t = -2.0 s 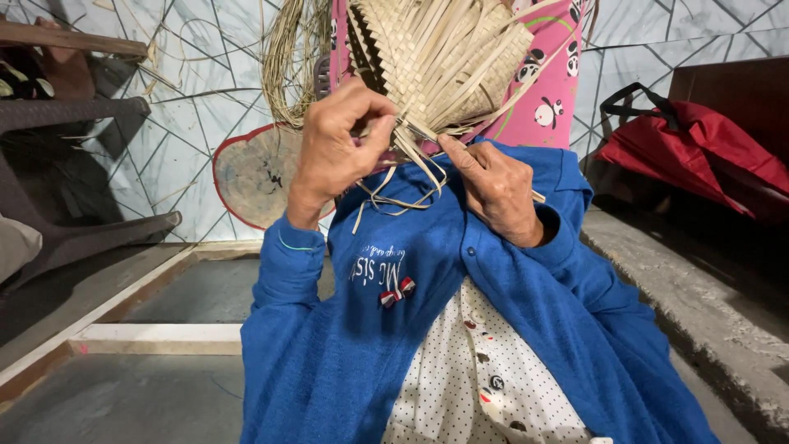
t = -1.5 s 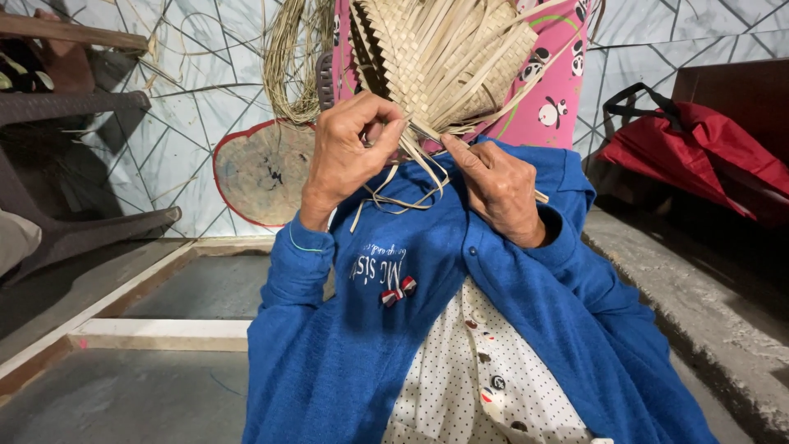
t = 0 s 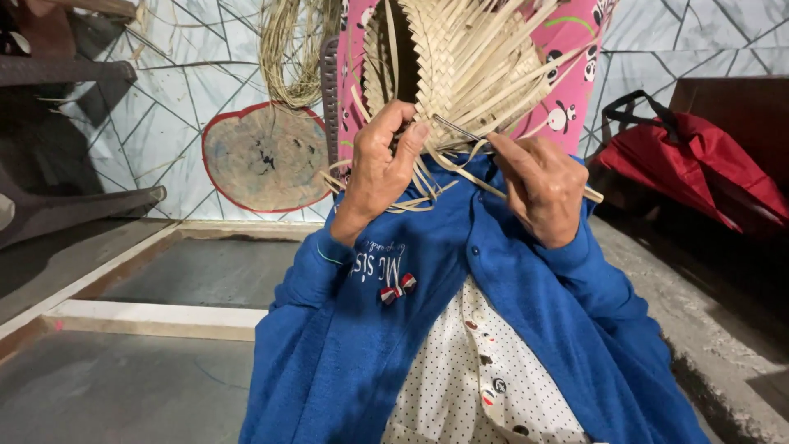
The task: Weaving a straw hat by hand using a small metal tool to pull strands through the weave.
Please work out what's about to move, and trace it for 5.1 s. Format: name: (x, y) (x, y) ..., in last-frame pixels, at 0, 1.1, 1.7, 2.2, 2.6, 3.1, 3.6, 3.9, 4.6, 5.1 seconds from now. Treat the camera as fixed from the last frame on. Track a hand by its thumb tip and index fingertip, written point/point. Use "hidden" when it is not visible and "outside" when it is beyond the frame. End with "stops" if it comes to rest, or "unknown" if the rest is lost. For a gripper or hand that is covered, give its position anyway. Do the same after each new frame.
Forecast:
metal weaving tool with wooden handle: (518, 158) (525, 149) (542, 137) (691, 64) (651, 46) (651, 44) (646, 56) (615, 33) (601, 59) (606, 64)
left hand: (419, 116)/(420, 128) (424, 124)/(417, 137) (419, 111)/(414, 109) (433, 106)/(430, 102) (445, 111)/(438, 114) (448, 110)/(439, 118) (454, 116)/(441, 117) (459, 132)/(459, 128) (452, 134)/(454, 133) (458, 135)/(444, 142)
right hand: (506, 156)/(494, 140) (503, 147)/(493, 136) (520, 133)/(510, 121) (605, 85)/(562, 69) (578, 61)/(529, 66) (583, 65)/(539, 61) (567, 61)/(543, 54) (577, 60)/(540, 72) (543, 97)/(516, 90) (532, 94)/(524, 93)

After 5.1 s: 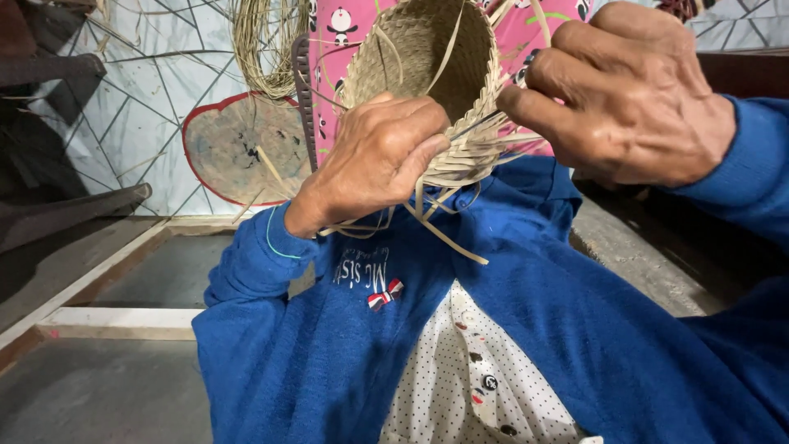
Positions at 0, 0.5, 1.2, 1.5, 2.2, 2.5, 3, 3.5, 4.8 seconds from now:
partly woven straw hat: (425, 84) (430, 84) (431, 80) (449, 69) (442, 52) (445, 52) (446, 37) (453, 46) (457, 43)
metal weaving tool with wooden handle: (598, 59) (608, 60) (597, 62) (637, 59) (554, 31) (545, 38) (534, 133) (517, 146) (514, 144)
left hand: (443, 136)/(429, 144) (450, 146)/(441, 144) (442, 133)/(429, 134) (451, 137)/(432, 140) (424, 100)/(421, 121) (430, 103)/(423, 126) (401, 81)/(400, 107) (407, 81)/(413, 110) (418, 91)/(419, 107)
right hand: (520, 93)/(511, 91) (532, 108)/(524, 103) (525, 100)/(511, 95) (537, 102)/(510, 99) (474, 58)/(497, 75) (477, 87)/(499, 102) (495, 127)/(456, 103) (480, 135)/(452, 111) (482, 128)/(461, 109)

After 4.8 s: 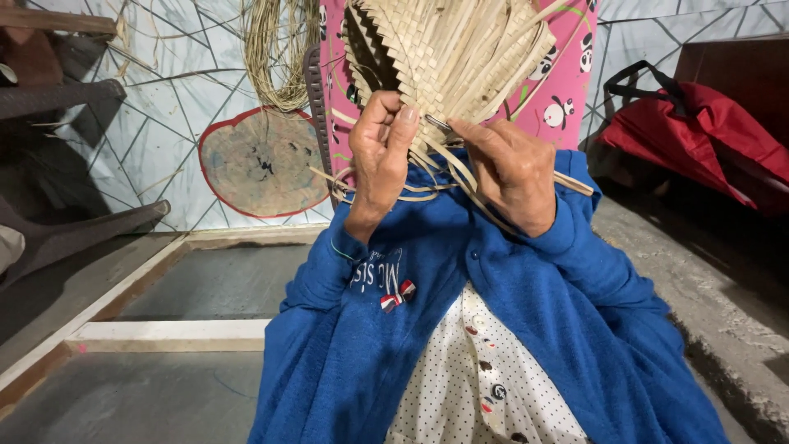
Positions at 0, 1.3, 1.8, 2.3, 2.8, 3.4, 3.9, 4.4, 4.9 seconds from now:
partly woven straw hat: (446, 59) (403, 29) (420, 10) (435, 9) (480, 139) (477, 133) (471, 136) (471, 137) (460, 136)
metal weaving tool with wooden handle: (508, 154) (531, 168) (514, 147) (573, 134) (650, 118) (632, 171) (631, 150) (633, 134) (609, 145)
left hand: (410, 106)/(412, 121) (407, 77)/(416, 91) (450, 94)/(452, 99) (510, 210)/(517, 191) (532, 150)/(564, 63) (520, 105)/(521, 85) (513, 113)/(510, 93) (509, 115)/(510, 93) (506, 109)/(500, 94)
right hand: (476, 139)/(454, 122) (481, 145)/(468, 131) (496, 79)/(490, 84) (544, 43)/(543, 55) (546, 108)/(544, 112) (567, 142)/(562, 112) (570, 142)/(549, 122) (541, 138)/(536, 128) (553, 116)/(552, 109)

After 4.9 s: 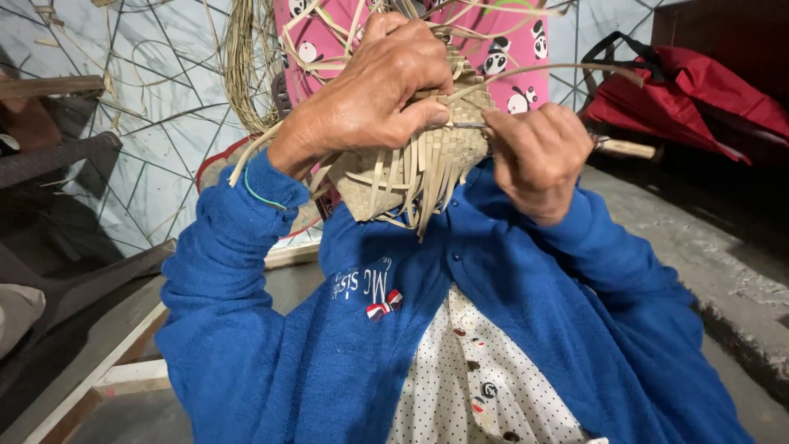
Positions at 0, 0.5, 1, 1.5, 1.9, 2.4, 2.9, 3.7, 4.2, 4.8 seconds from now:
partly woven straw hat: (407, 150) (413, 150) (410, 148) (417, 147) (410, 151) (414, 153) (405, 153) (406, 121) (402, 126) (399, 130)
metal weaving tool with wooden handle: (552, 138) (571, 133) (553, 128) (582, 120) (554, 129) (576, 117) (569, 113) (505, 135) (530, 99) (567, 34)
left hand: (446, 118)/(437, 104) (454, 122)/(444, 108) (451, 109)/(442, 99) (458, 118)/(448, 107) (450, 114)/(435, 101) (458, 124)/(444, 113) (449, 117)/(433, 106) (389, 101)/(375, 84) (366, 101)/(367, 102) (366, 112)/(377, 111)
right hand: (493, 118)/(492, 111) (499, 131)/(514, 133) (492, 116)/(493, 123) (498, 127)/(508, 130) (488, 116)/(492, 126) (493, 130)/(507, 133) (494, 109)/(497, 110) (441, 120)/(437, 104) (458, 92)/(420, 84) (425, 71)/(399, 70)

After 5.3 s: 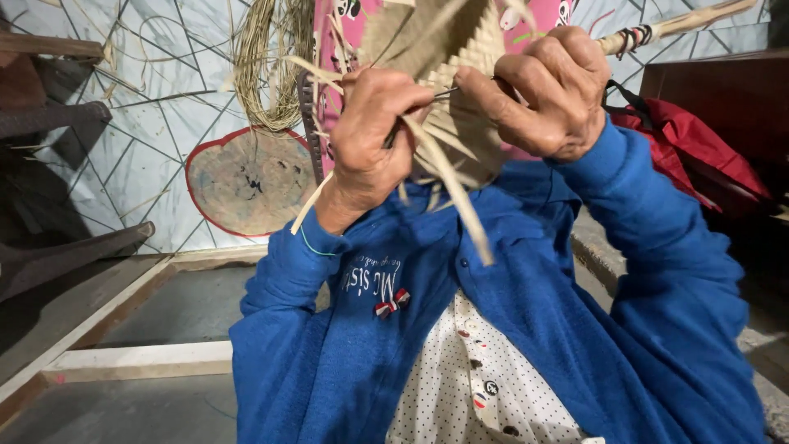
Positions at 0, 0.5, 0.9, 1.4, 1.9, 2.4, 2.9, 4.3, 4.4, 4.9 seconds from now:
partly woven straw hat: (438, 84) (444, 70) (443, 35) (462, 42) (471, 44) (474, 47) (487, 49) (498, 60) (491, 54) (503, 60)
metal weaving tool with wooden handle: (598, 48) (576, 65) (511, 114) (515, 142) (517, 144) (509, 157) (534, 155) (535, 158) (540, 156) (531, 168)
left hand: (429, 101)/(430, 91) (390, 93)/(384, 87) (376, 101)/(375, 92) (410, 104)/(396, 88) (425, 106)/(420, 100) (432, 112)/(429, 111) (455, 105)/(448, 125) (458, 133)/(458, 132) stops
right hand: (470, 74)/(463, 70) (466, 62)/(458, 62) (449, 108)/(430, 86) (462, 121)/(452, 109) (481, 125)/(465, 113) (472, 133)/(456, 120) (461, 126)/(476, 139) (474, 139)/(493, 161) (471, 142)/(494, 156) (473, 143)/(493, 168)

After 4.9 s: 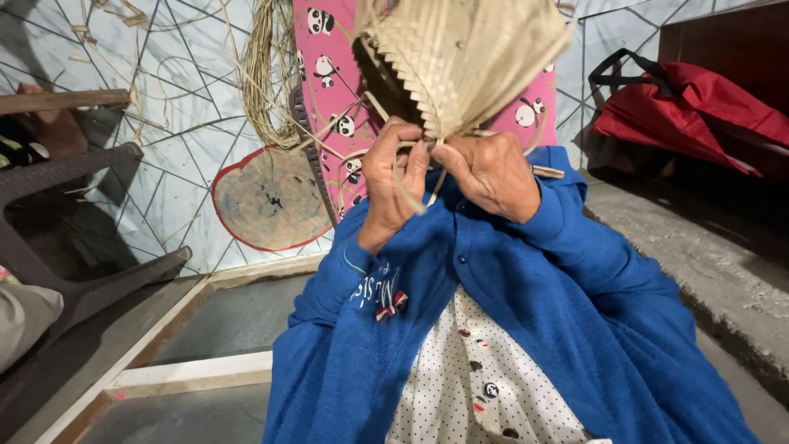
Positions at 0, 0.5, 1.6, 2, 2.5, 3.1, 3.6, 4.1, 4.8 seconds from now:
partly woven straw hat: (456, 59) (444, 55) (447, 61) (453, 67) (453, 65) (454, 70) (448, 76) (436, 72) (381, 93)
metal weaving tool with wooden handle: (503, 163) (515, 154) (513, 158) (510, 166) (510, 165) (514, 162) (504, 177) (478, 231) (553, 92)
left hand: (425, 137)/(428, 138) (429, 143)/(429, 144) (436, 145)/(436, 144) (432, 143)/(431, 139) (434, 145)/(433, 144) (428, 145)/(428, 143) (424, 138)/(421, 153) (405, 123)/(405, 142) (355, 137)/(327, 162)
right hand: (439, 146)/(466, 168) (443, 143)/(472, 158) (449, 144)/(473, 167) (432, 168)/(464, 171) (445, 149)/(475, 173) (443, 151)/(470, 163) (432, 171)/(462, 188) (401, 279)/(432, 274) (446, 125)/(426, 132)

